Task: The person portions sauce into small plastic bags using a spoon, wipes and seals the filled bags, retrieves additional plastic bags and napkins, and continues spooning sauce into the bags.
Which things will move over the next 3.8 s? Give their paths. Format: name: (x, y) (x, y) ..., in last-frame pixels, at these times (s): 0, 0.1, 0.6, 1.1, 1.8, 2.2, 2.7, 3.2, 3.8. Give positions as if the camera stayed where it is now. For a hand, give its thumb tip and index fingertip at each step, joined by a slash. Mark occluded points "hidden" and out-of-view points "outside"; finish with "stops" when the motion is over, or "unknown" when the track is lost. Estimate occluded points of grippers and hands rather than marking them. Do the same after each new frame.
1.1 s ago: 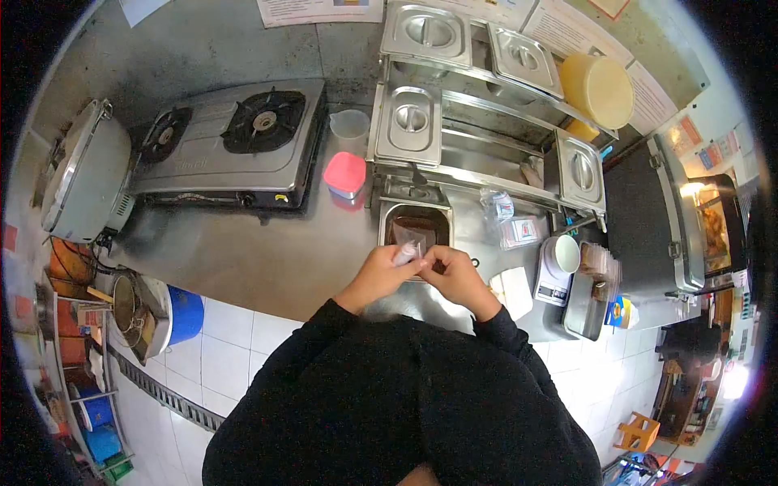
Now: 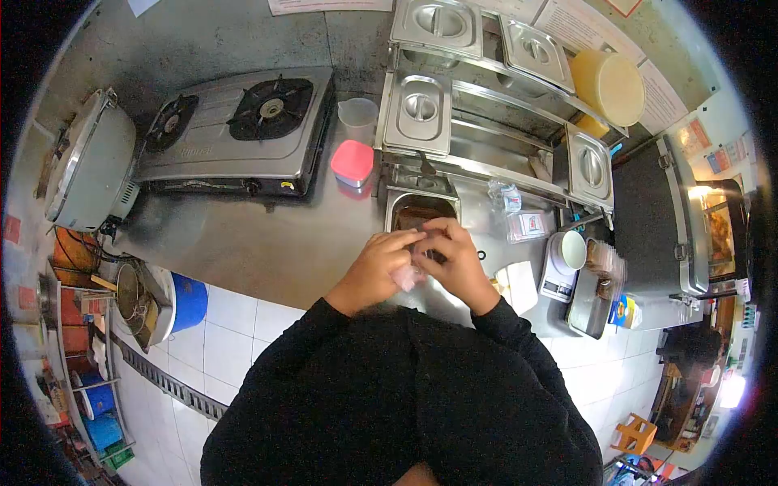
small clear plastic bag with pink label: (408, 267) (405, 251) (353, 245) (350, 242) (382, 232) (396, 230) (404, 228) (404, 228) (410, 248)
metal sauce spoon: hidden hidden (428, 232) (429, 252) (454, 231) (458, 215) (454, 215) (456, 218) hidden
left hand: (417, 281)/(399, 271) (410, 272)/(388, 265) (371, 259)/(345, 260) (371, 255)/(342, 258) (399, 244)/(369, 247) (412, 243)/(400, 230) (421, 241)/(413, 214) (419, 239)/(408, 225) (423, 251)/(407, 249)
right hand: (420, 265)/(420, 246) (431, 243)/(435, 229) (441, 235)/(440, 233) (440, 254)/(440, 253) (469, 241)/(469, 240) (481, 233)/(481, 231) (483, 233)/(487, 229) (480, 239)/(484, 235) (419, 252)/(426, 240)

